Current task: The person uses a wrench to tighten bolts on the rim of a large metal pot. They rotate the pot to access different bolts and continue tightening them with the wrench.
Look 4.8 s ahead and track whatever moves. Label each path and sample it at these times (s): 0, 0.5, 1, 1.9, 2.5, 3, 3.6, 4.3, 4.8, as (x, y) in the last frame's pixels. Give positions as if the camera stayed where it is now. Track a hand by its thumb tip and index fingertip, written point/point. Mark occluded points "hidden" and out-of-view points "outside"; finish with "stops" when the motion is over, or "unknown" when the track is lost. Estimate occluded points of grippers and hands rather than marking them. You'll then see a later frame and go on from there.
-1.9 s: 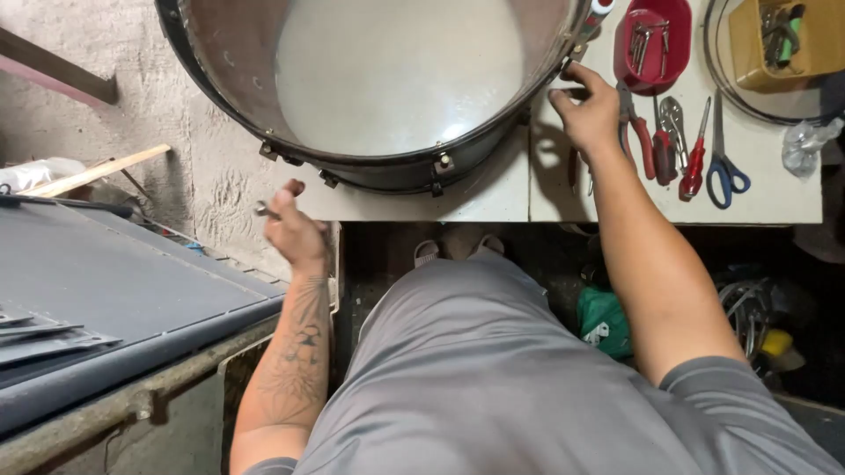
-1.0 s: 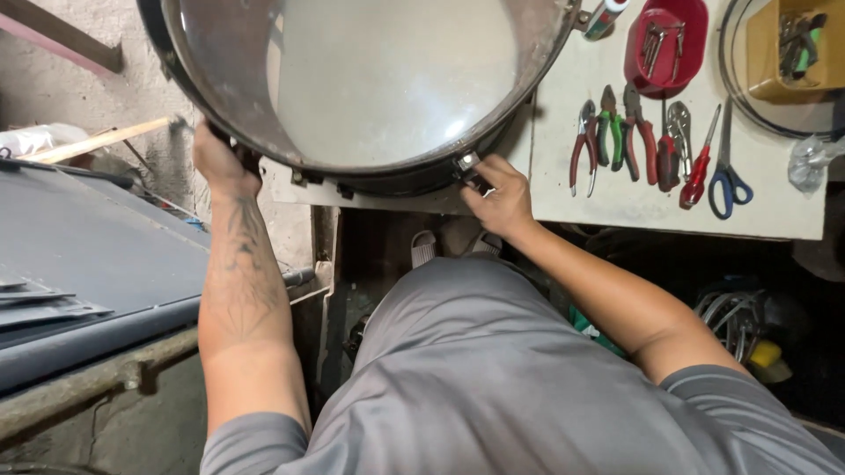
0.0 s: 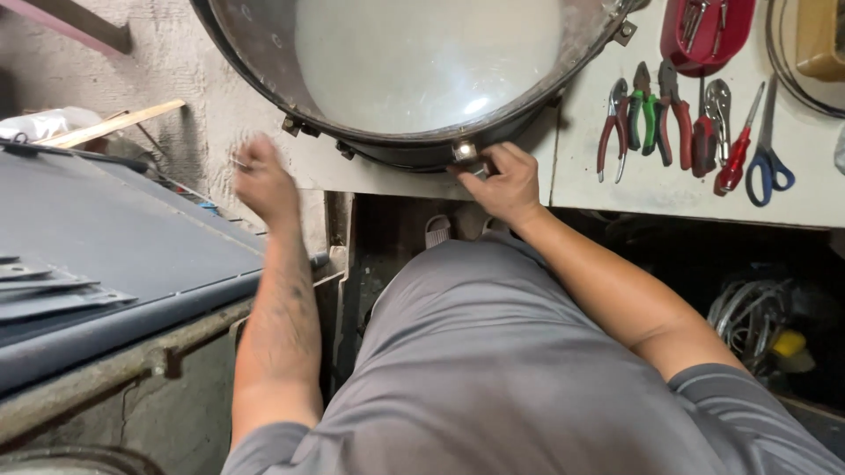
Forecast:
large black metal pot (drum): (416, 53) (447, 56) (464, 60) (474, 59) (470, 57) (471, 55) (470, 54) (476, 52) (454, 52)
small metal wrench: (243, 164) (443, 194) (454, 169) (470, 178) (466, 175) (454, 165) (457, 167) (453, 168) (393, 194)
left hand: (267, 149)/(265, 156) (459, 167)/(455, 163) (472, 150)/(461, 153) (480, 153)/(472, 154) (482, 152)/(466, 157) (472, 150)/(454, 159) (478, 152)/(463, 155) (479, 151)/(466, 160) (421, 183)/(408, 177)
right hand: (456, 168)/(480, 161) (466, 158)/(477, 154) (470, 157)/(480, 152) (469, 156)/(491, 168) (469, 154)/(499, 170) (468, 155)/(498, 172) (467, 156)/(490, 170) (466, 156)/(492, 171) (466, 157)/(478, 162)

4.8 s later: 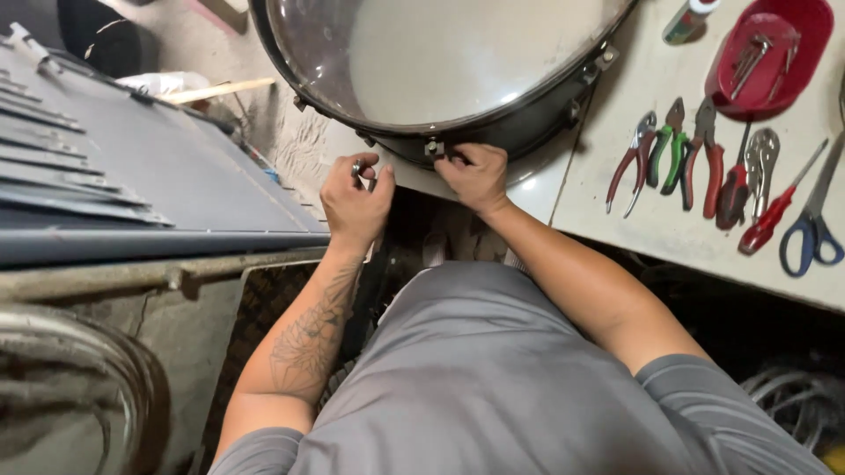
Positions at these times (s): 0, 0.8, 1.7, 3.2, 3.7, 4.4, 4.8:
large black metal pot (drum): (442, 55) (373, 58) (368, 61) (370, 54) (371, 54) (371, 51) (377, 52)
small metal wrench: (359, 172) (327, 177) (314, 217) (301, 216) (299, 216) (303, 215) (309, 214)
left hand: (388, 167)/(375, 159) (342, 182)/(337, 179) (318, 223)/(316, 230) (308, 227)/(306, 232) (306, 226)/(303, 232) (308, 226)/(306, 231) (314, 225)/(312, 230)
right hand: (444, 154)/(455, 161) (424, 153)/(427, 157) (432, 157)/(430, 155) (432, 147)/(430, 148) (434, 149)/(432, 151) (429, 150)/(432, 151) (438, 153)/(435, 152)

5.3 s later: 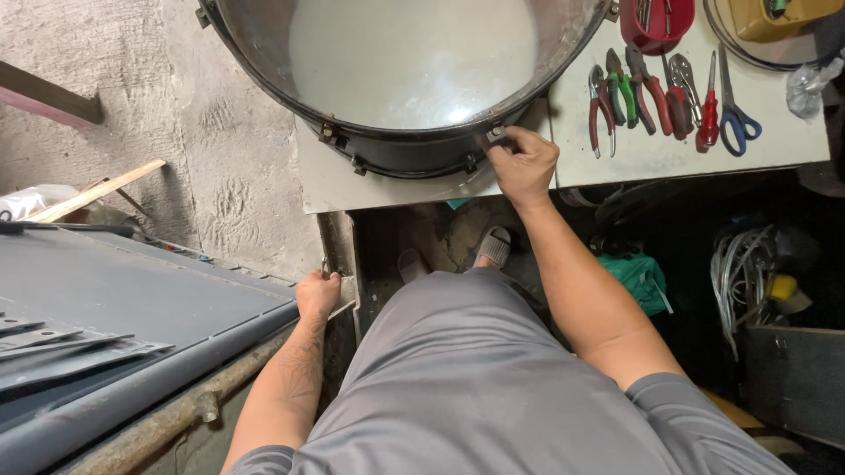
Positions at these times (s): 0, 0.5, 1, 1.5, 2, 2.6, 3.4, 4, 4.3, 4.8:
large black metal pot (drum): (403, 58) (405, 60) (406, 60) (405, 59) (425, 26) (451, 1) (459, 19) (417, 51) (414, 45) (409, 22)
small metal wrench: (325, 268) (326, 267) (327, 267) (332, 256) (310, 202) (241, 95) (250, 92) (158, 47) (221, 146) (310, 152)
left hand: (335, 276)/(331, 284) (336, 275)/(332, 283) (338, 275)/(332, 283) (347, 263)/(342, 268) (330, 191)/(329, 194) (275, 79)/(284, 98) (270, 55)/(279, 69) (180, 18)/(200, 57) (241, 116)/(253, 129) (343, 119)/(322, 130)
right hand: (492, 141)/(495, 143) (491, 141)/(492, 142) (493, 140)/(494, 141) (495, 143)/(496, 146) (505, 138)/(514, 137) outside outside (586, 26)/(585, 19) (584, 28)/outside outside

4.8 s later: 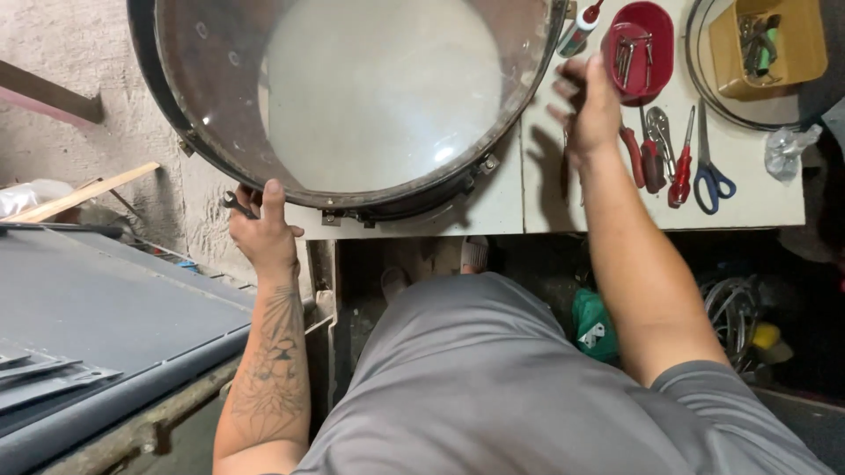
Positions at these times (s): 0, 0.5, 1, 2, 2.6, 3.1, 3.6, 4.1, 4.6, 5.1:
large black metal pot (drum): (350, 86) (352, 73) (355, 65) (370, 82) (365, 69) (369, 67) (365, 70) (366, 72) (363, 69) (362, 77)
small metal wrench: (242, 208) (245, 208) (242, 210) (179, 171) (179, 163) (179, 162) (179, 161) (140, 115) (137, 123) (140, 133)
left hand: (273, 181)/(263, 182) (272, 182)/(262, 177) (273, 186)/(260, 182) (204, 161)/(219, 151) (204, 155)/(220, 143) (208, 151)/(225, 138) (205, 149)/(219, 133) (150, 105)/(179, 115) (147, 105)/(173, 128) (146, 116)/(171, 156)
right hand: (602, 57)/(565, 65) outside outside outside outside outside outside outside outside outside

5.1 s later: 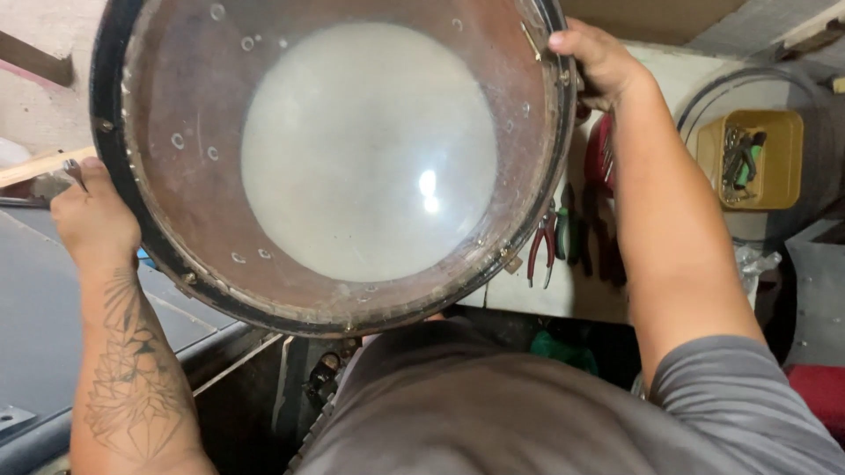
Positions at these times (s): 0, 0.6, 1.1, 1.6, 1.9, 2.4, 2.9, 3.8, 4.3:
large black metal pot (drum): (333, 148) (325, 149) (326, 149) (325, 147) (327, 143) (334, 150) (357, 171) (377, 165) (374, 165)
small metal wrench: (77, 174) (73, 173) (77, 174) (74, 175) (76, 170) (78, 163) (66, 260) (143, 326) (212, 345)
left hand: (85, 159)/(113, 195) (82, 160)/(111, 206) (85, 158)/(113, 203) (85, 158)/(122, 196) (86, 157)/(120, 208) (85, 147)/(120, 184) (110, 243)/(126, 238) (158, 302)/(176, 285) (221, 322)/(208, 304)
right hand: (552, 41)/(538, 37) (557, 127)/(556, 124) (556, 126)/(559, 120) (551, 122)/(545, 99) (553, 125)/(545, 97) (553, 117)/(530, 107) (606, 158)/(570, 170) (573, 36)/(572, 42) (569, 44)/(534, 44)

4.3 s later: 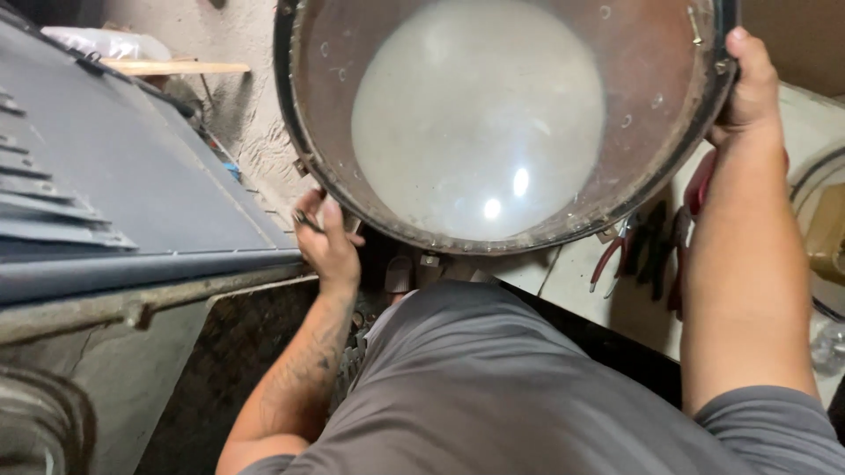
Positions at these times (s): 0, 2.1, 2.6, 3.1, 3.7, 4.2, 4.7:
large black metal pot (drum): (499, 108) (458, 152) (458, 152) (458, 152) (423, 131) (452, 125) (443, 144)
small metal wrench: (310, 223) (273, 219) (278, 219) (246, 188) (301, 202) (277, 172) (258, 60)
left hand: (328, 201)/(315, 190) (306, 207)/(298, 200) (315, 211)/(308, 203) (275, 185)/(279, 175) (341, 198)/(334, 192) (324, 170)/(322, 166) (290, 71)/(287, 79)

